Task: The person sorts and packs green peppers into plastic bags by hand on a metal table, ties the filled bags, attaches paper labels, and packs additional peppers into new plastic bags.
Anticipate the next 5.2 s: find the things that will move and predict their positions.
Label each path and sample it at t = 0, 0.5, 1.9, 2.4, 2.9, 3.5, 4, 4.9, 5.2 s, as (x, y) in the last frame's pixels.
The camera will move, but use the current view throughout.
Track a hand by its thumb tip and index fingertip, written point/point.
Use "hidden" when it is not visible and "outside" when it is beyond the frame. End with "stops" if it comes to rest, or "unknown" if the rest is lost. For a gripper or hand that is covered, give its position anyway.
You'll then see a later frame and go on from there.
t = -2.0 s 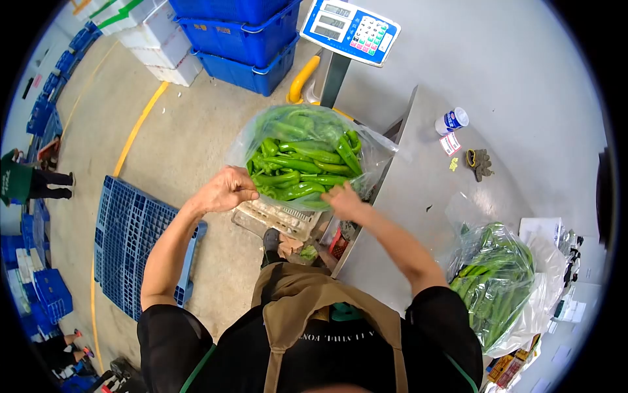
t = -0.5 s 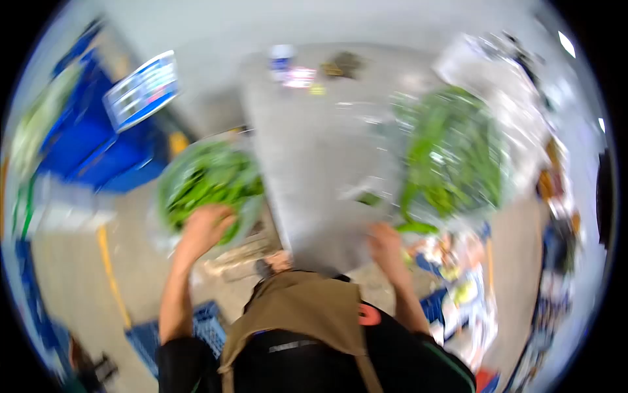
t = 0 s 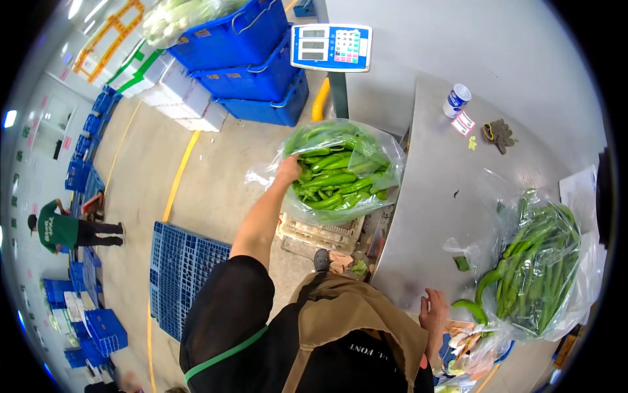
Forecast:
long green pepper: hidden hidden (392, 235) (380, 261) (385, 292) (407, 272) (336, 168) hidden hidden
green pepper: hidden hidden hidden hidden hidden hidden hidden (309, 164) (298, 138)
left hand: (296, 167)/(298, 159) (295, 162)/(295, 161) (391, 244)/(402, 226) (384, 276)/(398, 267) (393, 309)/(406, 305) (411, 269)/(424, 253) (320, 161)/(325, 159) (336, 184)/(341, 167) (310, 141)/(306, 134)
right hand: (425, 300)/(428, 291) (417, 266)/(417, 257) (417, 248)/(422, 224) (406, 288)/(409, 270) (399, 312)/(401, 303) (494, 363)/(499, 351) (461, 296)/(461, 287) (425, 281)/(425, 273) (420, 280)/(419, 273)

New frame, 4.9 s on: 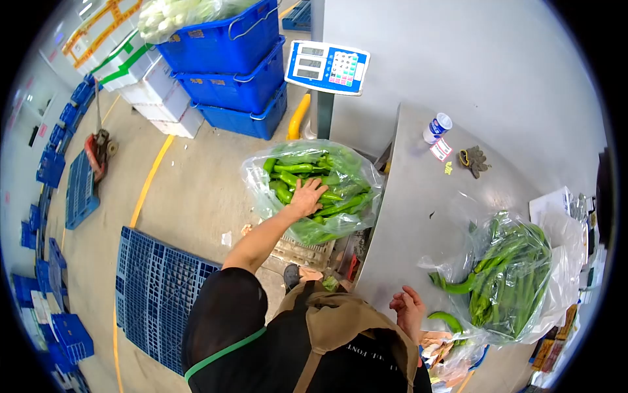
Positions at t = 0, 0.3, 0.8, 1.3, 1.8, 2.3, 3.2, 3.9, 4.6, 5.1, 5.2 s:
clear plastic bag of green peppers: (314, 190) (314, 190) (314, 190) (317, 189) (318, 190) (335, 189) (319, 186) stops
green pepper: (292, 181) (284, 154) (291, 169) (290, 177) hidden hidden hidden hidden hidden hidden hidden
handful of green peppers: hidden hidden hidden hidden hidden (470, 286) (468, 281) (473, 288) (460, 289) (350, 182) (342, 177)
left hand: (318, 202)/(324, 186) (297, 158)/(293, 151) (299, 173)/(295, 165) (281, 175)/(278, 171) (292, 179)/(289, 174) (324, 174)/(322, 172) (396, 247)/(396, 243) (302, 195)/(300, 194) (363, 166)/(361, 171) (375, 142)/(373, 150) (376, 145)/(373, 153)
right hand: (406, 295)/(405, 287) (400, 295)/(399, 288) (387, 295)/(387, 288) (383, 299)/(384, 290) (397, 292)/(398, 284) (460, 287)/(467, 296) (457, 291)/(483, 285) (465, 291)/(479, 290) (455, 321)/(482, 283) (335, 197)/(361, 181) (325, 185)/(354, 182)

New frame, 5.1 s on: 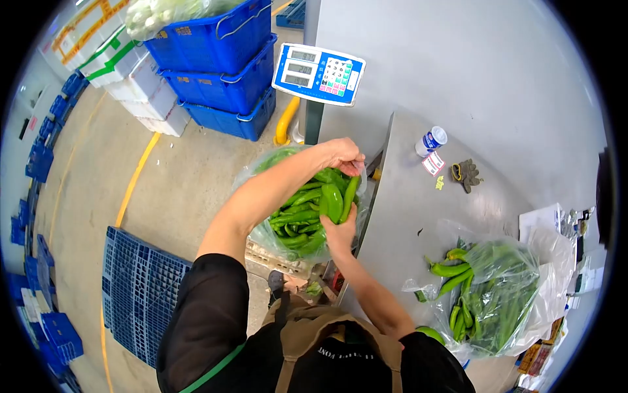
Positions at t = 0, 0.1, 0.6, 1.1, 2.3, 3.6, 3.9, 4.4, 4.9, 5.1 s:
clear plastic bag of green peppers: (304, 203) (301, 200) (303, 201) (300, 201) (440, 291) (299, 204) (299, 203) (287, 200) (299, 194) (298, 201)
handful of green peppers: (337, 200) (329, 192) (311, 180) hidden hidden hidden hidden hidden hidden hidden
long green pepper with yellowed tip: hidden hidden (314, 169) (312, 191) (427, 230) stops
small bunch of green peppers: hidden hidden hidden hidden hidden (462, 255) (411, 236) (303, 197) hidden hidden
left hand: (365, 158)/(362, 167) (366, 161)/(362, 170) (272, 183)/(269, 189) (248, 222)/(249, 210) outside (276, 232)/(271, 213) (253, 236)/(253, 229) (242, 224)/(234, 224) (252, 220)/(245, 215) (255, 224)/(240, 197)
right hand: (320, 216)/(348, 199) (310, 201)/(341, 197) (332, 180)/(339, 163) (323, 197)/(326, 184) (432, 338)/(441, 331) (452, 266)/(463, 249) (409, 242)/(416, 215) (299, 213)/(287, 194) (290, 234)/(280, 221) (334, 210)/(336, 198)

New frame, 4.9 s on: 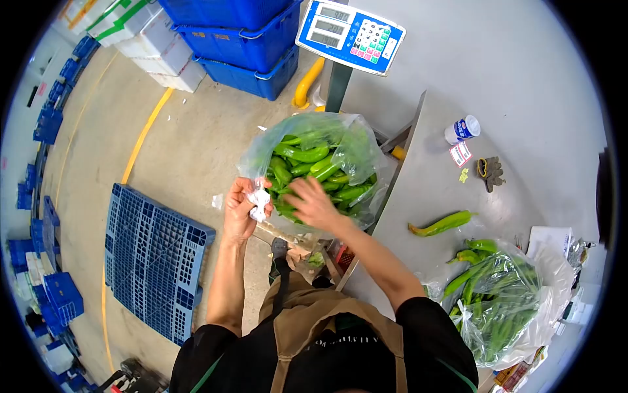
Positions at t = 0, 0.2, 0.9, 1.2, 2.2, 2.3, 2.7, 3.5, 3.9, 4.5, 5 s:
clear plastic bag of green peppers: (316, 172) (313, 178) (319, 174) (324, 174) (325, 171) (324, 171) (315, 172) (293, 181) (270, 182) (252, 198) (256, 192)
left hand: (259, 194)/(250, 187) (261, 197)/(247, 166) (358, 206)/(349, 200) (378, 206)/(369, 221) (374, 198)/(370, 198) (372, 192)/(369, 186) (338, 158)/(340, 149) (254, 189)/(256, 187) (266, 151)/(268, 143) (298, 178)/(298, 189) (271, 170)/(278, 173)
right hand: (300, 208)/(290, 194) (352, 189)/(355, 176) (382, 207)/(392, 188) (391, 216)/(399, 203) (371, 199)/(380, 176) (367, 189)/(372, 174) (367, 179)/(366, 178) (371, 153)/(365, 174) (322, 155)/(327, 165) (294, 210)/(305, 161) (276, 186)/(273, 174)

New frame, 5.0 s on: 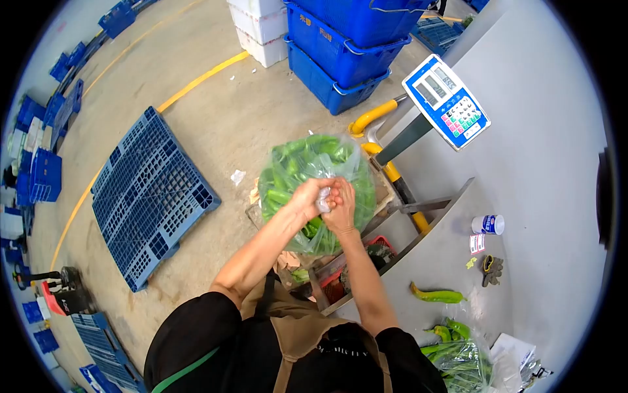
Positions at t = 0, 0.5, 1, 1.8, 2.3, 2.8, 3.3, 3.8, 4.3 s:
left hand: (332, 179)/(338, 185) (318, 194)/(317, 177) (311, 201)/(316, 196) (318, 187)/(319, 182) (312, 177)/(310, 171) (307, 161)/(309, 161) (324, 170)/(324, 182) (309, 155)/(315, 150) (311, 201)/(322, 189)
right hand: (328, 195)/(331, 183) (329, 195)/(323, 194) (319, 206)/(321, 203) (315, 209)/(319, 205) (336, 212)/(338, 221) (353, 200)/(353, 215) (318, 195)/(327, 181) (317, 191)/(321, 184) (319, 198)/(320, 197)

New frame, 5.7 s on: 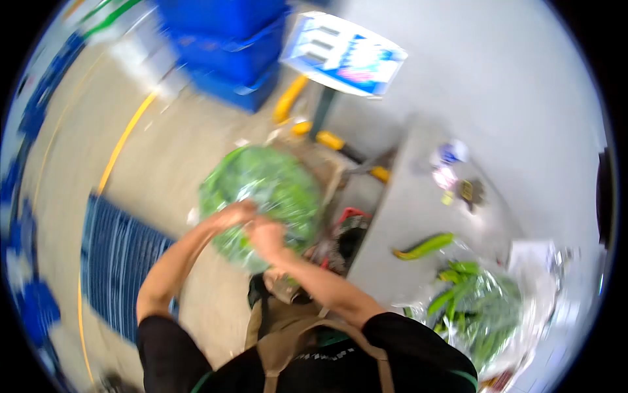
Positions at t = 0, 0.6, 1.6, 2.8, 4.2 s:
clear plastic bag of green peppers: (260, 204) (273, 205) (307, 243) (376, 287) (376, 287)
large clear bag of green peppers: (478, 312) (478, 312) (478, 312) (482, 345) (456, 307)
left hand: (253, 217)/(254, 216) (244, 215)/(253, 211) (292, 236)/(302, 219) (470, 364)/(470, 359) (448, 318)/(444, 308)
right hand: (250, 228)/(256, 227) (252, 218)/(258, 221) (359, 352)/(358, 353) (460, 376)/(461, 371) (463, 351)/(466, 348)

